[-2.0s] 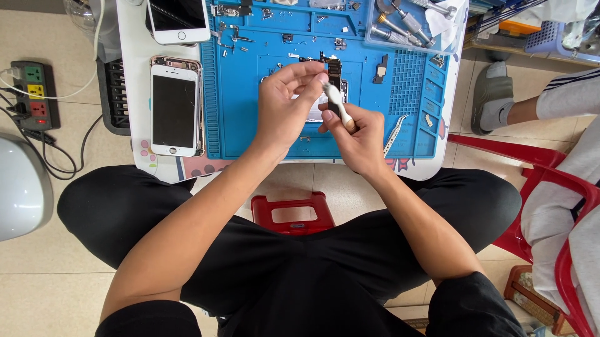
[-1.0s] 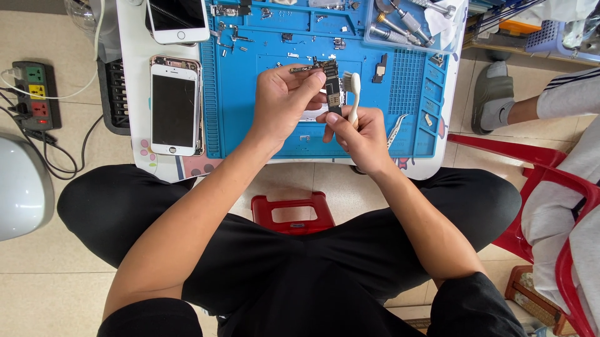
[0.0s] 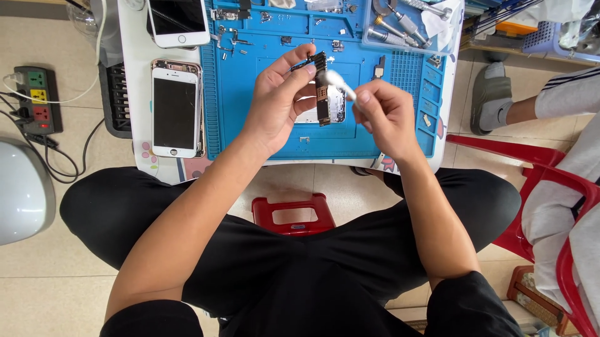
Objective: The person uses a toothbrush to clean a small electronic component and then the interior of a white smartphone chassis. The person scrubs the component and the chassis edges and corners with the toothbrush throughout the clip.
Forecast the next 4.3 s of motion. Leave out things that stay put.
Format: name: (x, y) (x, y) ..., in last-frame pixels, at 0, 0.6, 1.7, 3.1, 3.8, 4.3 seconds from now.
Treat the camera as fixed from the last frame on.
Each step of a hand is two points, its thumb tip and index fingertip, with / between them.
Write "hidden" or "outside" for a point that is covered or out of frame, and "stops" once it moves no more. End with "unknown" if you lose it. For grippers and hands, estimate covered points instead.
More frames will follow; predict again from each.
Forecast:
white toothbrush: (352, 95) (351, 99) (362, 94) (360, 107) (351, 90) (353, 81)
phone logic board: (322, 89) (318, 85) (323, 97) (337, 95) (318, 74) (319, 75)
left hand: (313, 69)/(314, 50) (307, 64)/(300, 49) (318, 76)/(317, 61) (335, 89)/(319, 41) (321, 67)/(323, 65) (316, 71)/(323, 67)
right hand: (361, 93)/(353, 107) (360, 96)/(352, 111) (370, 90)/(360, 104) (337, 113)/(337, 125) (358, 98)/(346, 109) (361, 90)/(347, 106)

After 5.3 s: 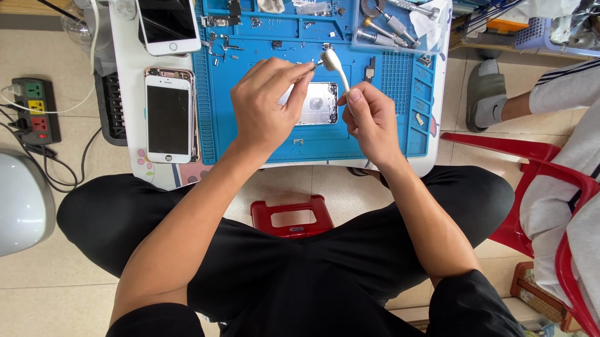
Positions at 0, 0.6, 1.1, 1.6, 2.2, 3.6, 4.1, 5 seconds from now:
white toothbrush: (345, 83) (336, 99) (325, 122) (363, 72) (356, 96) (327, 97) (318, 123) (356, 71)
phone logic board: (311, 71) (301, 86) (299, 80) (307, 89) (328, 95) (300, 90) (295, 86) (308, 89)
left hand: (311, 71)/(311, 66) (298, 68)/(290, 34) (296, 65)/(291, 40) (305, 70)/(294, 52) (322, 77)/(333, 70) (300, 70)/(305, 57) (296, 68)/(302, 56) (307, 70)/(304, 47)
right hand: (353, 91)/(341, 107) (344, 101)/(335, 114) (332, 119)/(327, 130) (370, 77)/(354, 91) (335, 119)/(332, 127) (333, 95)/(328, 117) (324, 116)/(322, 134) (359, 80)/(349, 93)

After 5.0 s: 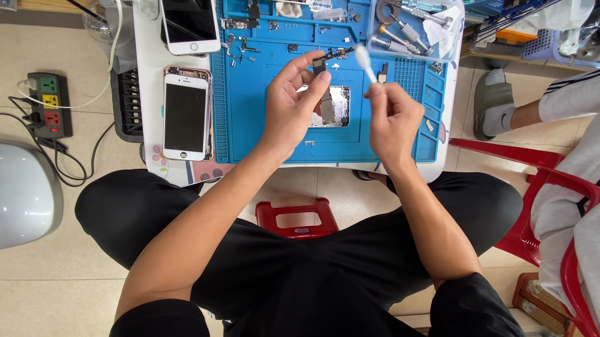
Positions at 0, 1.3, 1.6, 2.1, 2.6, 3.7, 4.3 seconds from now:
white toothbrush: (372, 78) (367, 102) (345, 118) (383, 78) (406, 66) (356, 75) (347, 84)
phone logic board: (325, 94) (329, 101) (339, 92) (355, 96) (371, 104) (359, 109) (359, 109)
left hand: (325, 75)/(323, 53) (333, 86)/(326, 72) (341, 101)/(334, 92) (328, 75)/(332, 74) (333, 92)/(338, 69) (301, 124)/(309, 99) (303, 126)/(302, 101)
right hand: (375, 86)/(364, 98) (335, 114)/(355, 107) (336, 111)/(339, 102) (355, 99)/(363, 77) (377, 80)/(377, 79) (357, 80)/(360, 81) (352, 89)/(347, 88)

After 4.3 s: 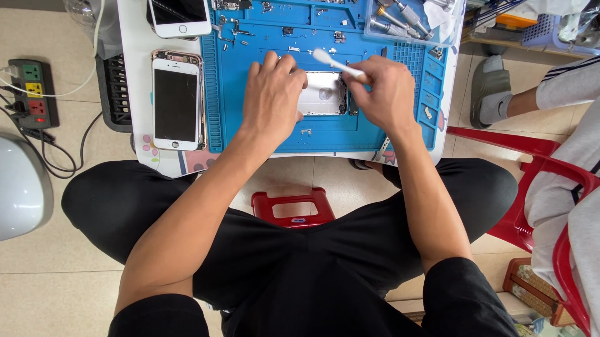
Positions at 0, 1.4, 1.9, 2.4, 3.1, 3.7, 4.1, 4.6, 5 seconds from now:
white toothbrush: (345, 68) (353, 105) (384, 72) (380, 67) (375, 62) (358, 98) (354, 85) (332, 99) (312, 123)
white smartphone chassis: (307, 94) (341, 80) (338, 93) (341, 43) (334, 27) (332, 32) (299, 32) (267, 26) (256, 30)
left hand: (299, 114)/(299, 87) (301, 49)/(352, 44) (305, 61)/(347, 54) (305, 39)/(342, 38) (294, 35)/(335, 34) (292, 42)/(333, 31) (262, 34)/(312, 12) (230, 39)/outside (261, 43)/(284, 1)
right hand: (349, 74)/(345, 74) (364, 109)/(362, 110) (393, 80)/(387, 80) (383, 68)/(385, 77) (378, 66)/(378, 70) (365, 101)/(363, 105) (360, 88)/(358, 92) (338, 105)/(338, 109) (317, 130)/(320, 133)

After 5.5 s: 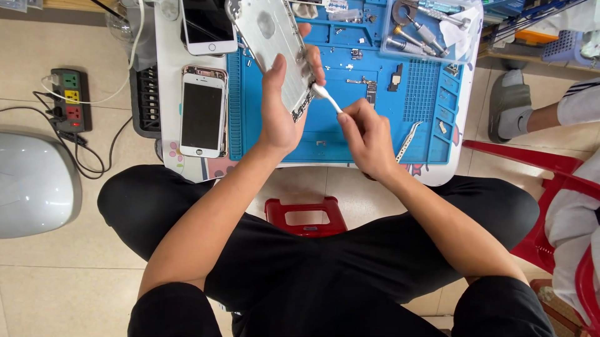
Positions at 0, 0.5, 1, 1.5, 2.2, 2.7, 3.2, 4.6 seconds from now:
white toothbrush: (337, 108) (336, 122) (338, 113) (348, 101) (347, 99) (357, 94) (349, 101) (382, 73)
white smartphone chassis: (276, 52) (283, 53) (274, 51) (283, 55) (283, 60) (297, 62) (290, 53) (339, 110)
left hand: (280, 57)/(309, 31) (275, 63)/(316, 31) (264, 60)/(306, 21) (281, 63)/(317, 31) (278, 66)/(320, 42) (296, 70)/(332, 41) (281, 58)/(324, 27) (344, 105)/(323, 107)
right hand: (341, 115)/(343, 123) (340, 125)/(339, 128) (344, 119)/(347, 123) (352, 106)/(357, 112) (347, 106)/(359, 114) (356, 99)/(370, 108) (349, 107)/(360, 115) (384, 76)/(392, 78)

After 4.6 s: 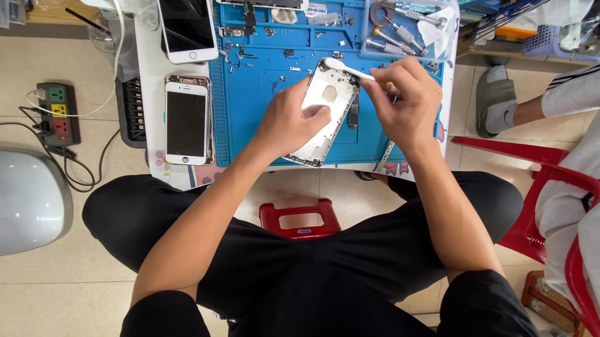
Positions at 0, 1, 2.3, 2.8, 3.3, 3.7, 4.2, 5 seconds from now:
white toothbrush: (361, 75) (362, 71) (352, 93) (357, 83) (348, 101) (368, 91) (362, 85) (352, 106)
white smartphone chassis: (322, 112) (316, 103) (303, 89) (300, 84) (291, 79) (306, 89) (313, 104) (310, 100)
left hand: (327, 107)/(305, 110) (321, 96)/(314, 101) (305, 69)/(299, 73) (301, 64)/(286, 83) (289, 56)/(289, 65) (297, 70)/(306, 74) (317, 63)/(322, 89) (312, 63)/(320, 90)
right hand: (364, 78)/(371, 79) (364, 74)/(371, 74) (353, 96)/(365, 99) (359, 84)/(366, 88) (349, 104)/(357, 106) (368, 98)/(369, 99) (360, 87)/(362, 91) (344, 108)/(348, 108)

